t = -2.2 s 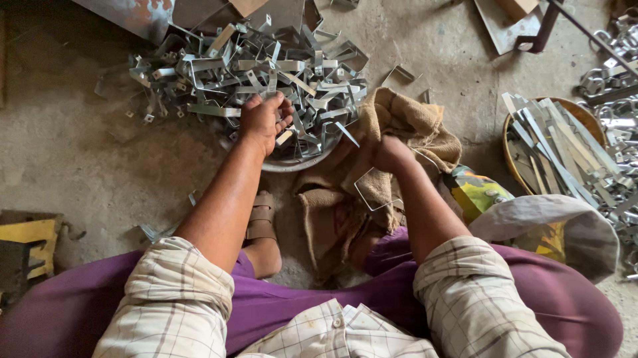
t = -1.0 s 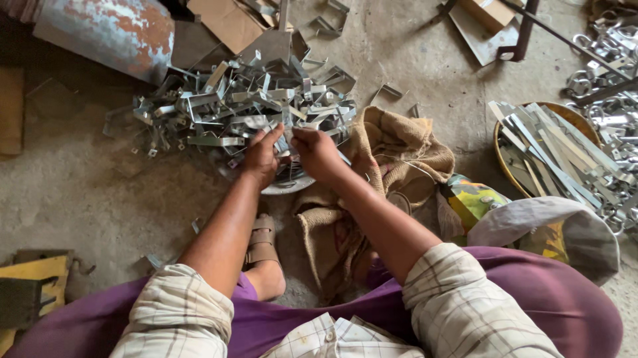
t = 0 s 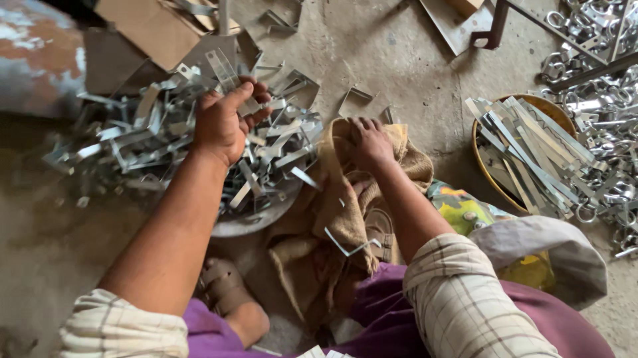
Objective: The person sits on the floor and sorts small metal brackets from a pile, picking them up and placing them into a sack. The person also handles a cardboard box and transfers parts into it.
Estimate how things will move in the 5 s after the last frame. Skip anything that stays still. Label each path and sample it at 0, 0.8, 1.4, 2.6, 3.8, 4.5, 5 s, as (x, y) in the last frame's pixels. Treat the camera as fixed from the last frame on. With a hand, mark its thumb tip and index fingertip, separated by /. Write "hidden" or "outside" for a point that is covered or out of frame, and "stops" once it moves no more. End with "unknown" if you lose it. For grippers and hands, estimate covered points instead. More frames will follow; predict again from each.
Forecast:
flattened cardboard box: (155, 28) (155, 28) (155, 28) (194, 41) (445, 154) (396, 220) (396, 220)
stack of bent metal brackets: (234, 85) (148, 23) (329, 107) (392, 142) (597, 143) (538, 172) (503, 189)
left hand: (247, 87)/(249, 83) (183, 54)/(192, 48) (333, 141)/(333, 135) (140, 13)/(134, 14) (381, 129)/(388, 128) (347, 84)/(357, 61) (155, 32)/(137, 1)
right hand: (343, 142)/(349, 119) (380, 167)/(374, 152) (339, 114)/(315, 117) (404, 146)/(400, 149) (543, 187)/(529, 189) (538, 159)/(524, 166) (539, 167)/(524, 173)

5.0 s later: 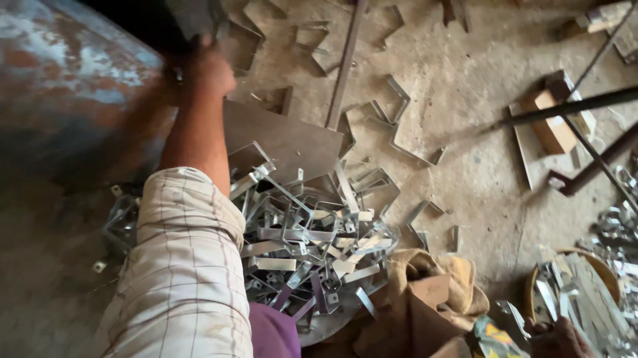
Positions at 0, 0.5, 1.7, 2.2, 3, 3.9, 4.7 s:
stack of bent metal brackets: (518, 320) (522, 316) (443, 309) (444, 310) (449, 312) (458, 316) (468, 267)
bent metal bracket: (219, 30) (258, 45) (451, 301) hidden hidden hidden hidden
bent metal bracket: (198, 83) (198, 83) (198, 83) (198, 83) (303, 130) hidden hidden
left hand: (223, 66)/(217, 34) (245, 29)/(248, 23) (452, 275)/(449, 264) (355, 119)/(347, 110) (290, 94)/(310, 98) (263, 55)/(267, 50) (465, 300)/(461, 275)
right hand: (560, 312)/(542, 311) (541, 323)/(527, 319) (477, 321)/(450, 304) (460, 337)/(450, 326) (468, 330)/(459, 322) (477, 329)/(466, 320) (471, 294)/(466, 283)

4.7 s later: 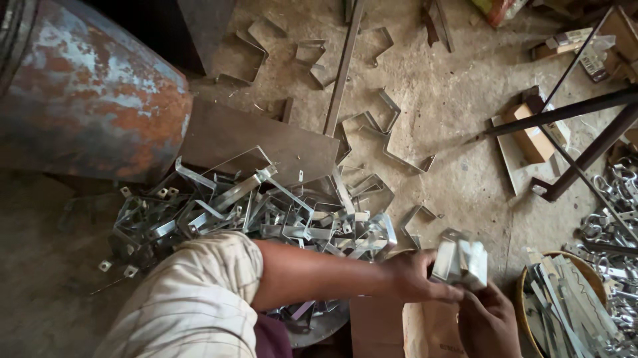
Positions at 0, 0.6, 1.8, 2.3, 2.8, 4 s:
stack of bent metal brackets: (459, 264) (314, 76) (234, 86) (234, 86) (227, 88) (220, 90)
small bunch of metal brackets: (314, 62) (314, 62) (314, 62) outside (282, 13) outside
left hand: (455, 295)/(452, 271) (327, 100)/(312, 83) (252, 117)/(244, 109) (251, 119)/(240, 111) (246, 120)/(233, 116) (237, 118)/(220, 114)
right hand: (462, 290)/(458, 280) (366, 134)/(372, 122) (270, 33)/(275, 33) (280, 46)/(281, 46) (294, 70)/(302, 60) (380, 9)/(385, 0)

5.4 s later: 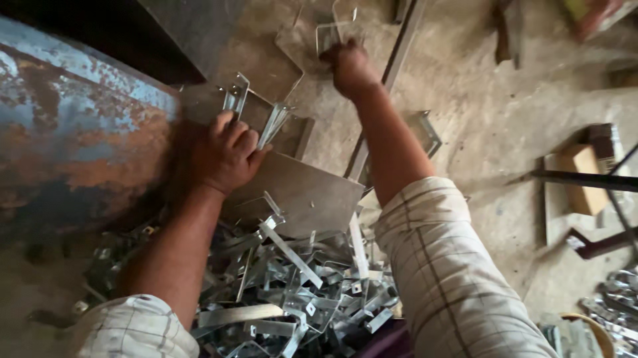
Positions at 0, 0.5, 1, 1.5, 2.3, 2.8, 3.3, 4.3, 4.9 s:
stack of bent metal brackets: (252, 111) (256, 119) (240, 114) (233, 100) (160, 304) outside outside outside outside
small bunch of metal brackets: (334, 35) (568, 176) outside (456, 246) (477, 223) outside outside outside outside
left hand: (268, 146)/(250, 141) (266, 154)/(248, 148) (250, 148)/(231, 142) (233, 138)/(215, 134) (123, 304)/(143, 271) outside outside outside outside
right hand: (334, 62)/(322, 55) (591, 207)/(582, 179) outside (450, 260)/(452, 257) (464, 235)/(478, 235) outside outside outside outside

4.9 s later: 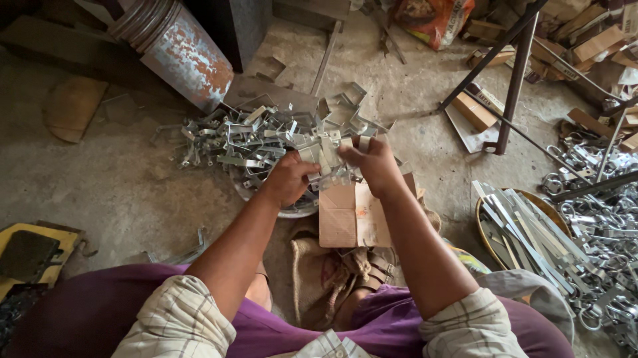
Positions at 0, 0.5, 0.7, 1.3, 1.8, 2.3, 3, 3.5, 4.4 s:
stack of bent metal brackets: (319, 156) (319, 164) (322, 172) (320, 170) (318, 170) (325, 172) (319, 158) (331, 170) (322, 121)
small bunch of metal brackets: (361, 137) (344, 147) (345, 152) (338, 152) (361, 153) (355, 138) (355, 137) hidden hidden
left hand: (315, 167)/(323, 160) (322, 152)/(327, 157) (331, 160)/(325, 166) (308, 153)/(316, 150) (304, 147)/(312, 153) (322, 155)/(323, 159) (336, 162)/(333, 156) (329, 153)/(333, 153) (325, 117)/(323, 122)
right hand: (343, 148)/(342, 147) (331, 163)/(339, 164) (331, 165)/(342, 163) (340, 182)/(326, 167) (351, 157)/(350, 156) (338, 157)/(345, 155) (345, 150)/(351, 148) (352, 141)/(348, 148) (392, 135)/(394, 131)

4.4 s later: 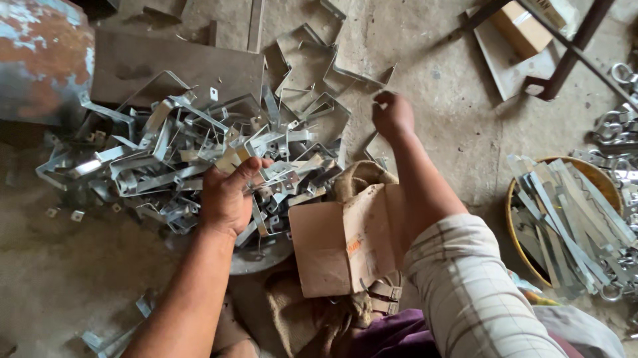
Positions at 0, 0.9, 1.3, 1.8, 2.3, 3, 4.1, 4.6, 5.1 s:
stack of bent metal brackets: (251, 164) (287, 176) (323, 228) (339, 263) (349, 258) (351, 257) (411, 252) outside outside
left hand: (254, 163)/(257, 156) (296, 175)/(298, 166) (336, 236)/(337, 229) (338, 286)/(340, 290) (380, 297)/(346, 301) (382, 355)/(345, 283) (127, 139)/(134, 136) outside/(542, 349) outside
right hand: (375, 105)/(377, 97) (344, 147)/(342, 145) (349, 245)/(366, 241) (357, 274)/(348, 270) (367, 270)/(356, 257) (391, 254)/(367, 235) (429, 252)/(416, 245) outside/(538, 357) outside

